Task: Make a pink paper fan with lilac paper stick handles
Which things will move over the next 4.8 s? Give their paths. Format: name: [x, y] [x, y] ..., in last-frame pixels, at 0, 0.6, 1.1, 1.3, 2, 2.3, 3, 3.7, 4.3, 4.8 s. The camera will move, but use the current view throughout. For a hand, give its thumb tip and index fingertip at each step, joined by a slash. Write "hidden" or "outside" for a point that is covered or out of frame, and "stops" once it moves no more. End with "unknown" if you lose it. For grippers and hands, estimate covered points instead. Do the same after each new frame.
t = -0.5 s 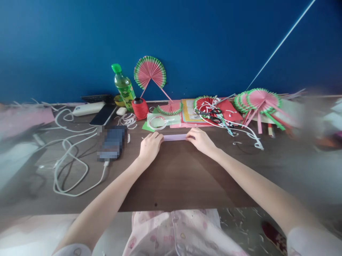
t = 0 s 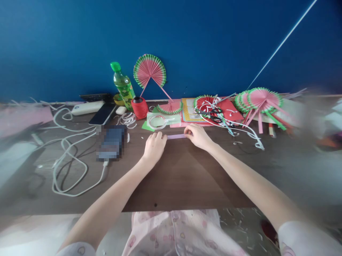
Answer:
short white tape strip: hidden hidden hidden hidden hidden hidden hidden [172, 128] [173, 137] [167, 143]
left hand: [161, 142]/[164, 141] [167, 148]/[167, 138] [165, 148]/[168, 139] [164, 149]/[166, 140] [158, 127]/[160, 123] [163, 128]/[163, 128] [162, 127]/[164, 126] [161, 131]/[163, 131] [171, 147]/[170, 150] [170, 156]/[173, 147]
right hand: [186, 135]/[185, 135] [178, 144]/[173, 139] [193, 144]/[185, 138] [194, 144]/[187, 137] [190, 131]/[187, 132] [177, 117]/[174, 118] [171, 119]/[171, 120] [176, 129]/[177, 129] [177, 137]/[179, 138] [170, 140]/[174, 142]

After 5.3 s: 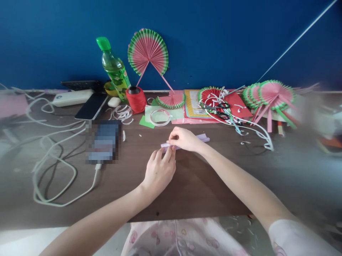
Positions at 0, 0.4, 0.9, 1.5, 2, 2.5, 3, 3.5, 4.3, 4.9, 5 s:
white tape roll: [160, 117] [160, 117] [160, 117] [160, 117] [160, 117] [160, 117] [160, 117] [160, 117] [165, 107] [172, 109] [170, 110]
left hand: [172, 160]/[176, 148] [172, 160]/[176, 149] [172, 160]/[175, 149] [173, 160]/[174, 148] [172, 160]/[175, 147] [172, 160]/[175, 148] [172, 160]/[175, 149] [157, 129]/[160, 127] [163, 110]/[161, 112] [172, 121]/[175, 115] [173, 122]/[176, 117]
right hand: [167, 142]/[171, 145] [168, 142]/[171, 144] [168, 142]/[171, 144] [168, 142]/[172, 144] [169, 142]/[175, 143] [170, 141]/[176, 141] [175, 138]/[183, 140] [173, 132]/[174, 134] [195, 104]/[190, 100] [177, 104]/[172, 96] [174, 108]/[170, 98]

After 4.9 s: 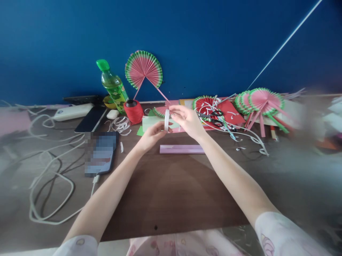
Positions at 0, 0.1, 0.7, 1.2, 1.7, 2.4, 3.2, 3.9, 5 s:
white tape roll: [167, 120] [165, 121] [163, 123] [167, 120] [169, 124] [170, 125] [169, 124] [170, 128] [172, 124]
left hand: [168, 132]/[171, 126] [169, 133]/[172, 127] [166, 124]/[169, 124] [169, 129]/[171, 132] [166, 130]/[169, 134] [163, 128]/[166, 131] [163, 125]/[166, 130] [166, 131]/[167, 135] [168, 128]/[170, 129]
right hand: [172, 116]/[167, 109] [169, 120]/[165, 111] [168, 127]/[160, 112] [172, 118]/[168, 105] [174, 115]/[175, 115] [173, 115]/[175, 116] [174, 113]/[178, 115] [184, 104]/[187, 106] [184, 107]/[187, 108]

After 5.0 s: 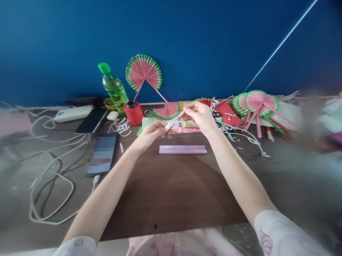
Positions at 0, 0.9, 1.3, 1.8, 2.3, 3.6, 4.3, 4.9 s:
folded lilac paper strip: [183, 149] [183, 149] [183, 149] [183, 149] [183, 149] [175, 134] [175, 127] [175, 127]
white tape roll: [172, 125] [173, 124] [172, 125] [172, 124] [170, 125] [150, 129] stops
left hand: [167, 129]/[169, 130] [168, 127]/[170, 129] [167, 127]/[169, 131] [165, 128]/[168, 132] [160, 124]/[162, 129] [171, 133]/[171, 132] [174, 130]/[176, 123] [173, 129]/[176, 122]
right hand: [183, 108]/[186, 110] [180, 112]/[184, 113] [176, 112]/[181, 114] [176, 111]/[179, 114] [179, 108]/[181, 113] [176, 118]/[183, 112] stops

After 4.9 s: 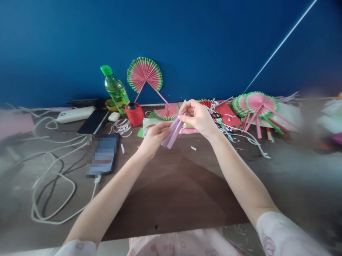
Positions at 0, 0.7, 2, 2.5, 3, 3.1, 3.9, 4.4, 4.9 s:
right hand: [178, 117]/[184, 113] [178, 117]/[184, 113] [179, 118]/[183, 114] [177, 119]/[181, 114] [175, 121]/[180, 114] [174, 121]/[179, 114] [179, 113]/[180, 115] [179, 113]/[179, 115] [178, 116]/[181, 102]

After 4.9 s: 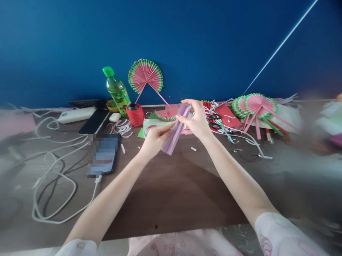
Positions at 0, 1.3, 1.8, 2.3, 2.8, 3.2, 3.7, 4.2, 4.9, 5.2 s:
folded lilac paper strip: [176, 129] [164, 146] stops
white tape roll: [151, 131] [154, 131] [164, 121] [164, 124] [166, 124] [165, 124] [163, 122] [163, 122] [165, 123] [165, 125]
left hand: [173, 131]/[177, 122] [156, 140]/[154, 139] [163, 129]/[165, 126] [167, 134]/[168, 118] stops
right hand: [178, 117]/[181, 103] [172, 136]/[171, 136] [169, 124]/[166, 115] [172, 123]/[162, 118] [171, 122]/[164, 120] [170, 123]/[166, 120] [167, 124]/[168, 120] [168, 123]/[170, 121] [169, 121]/[171, 123] [170, 124]/[172, 126]

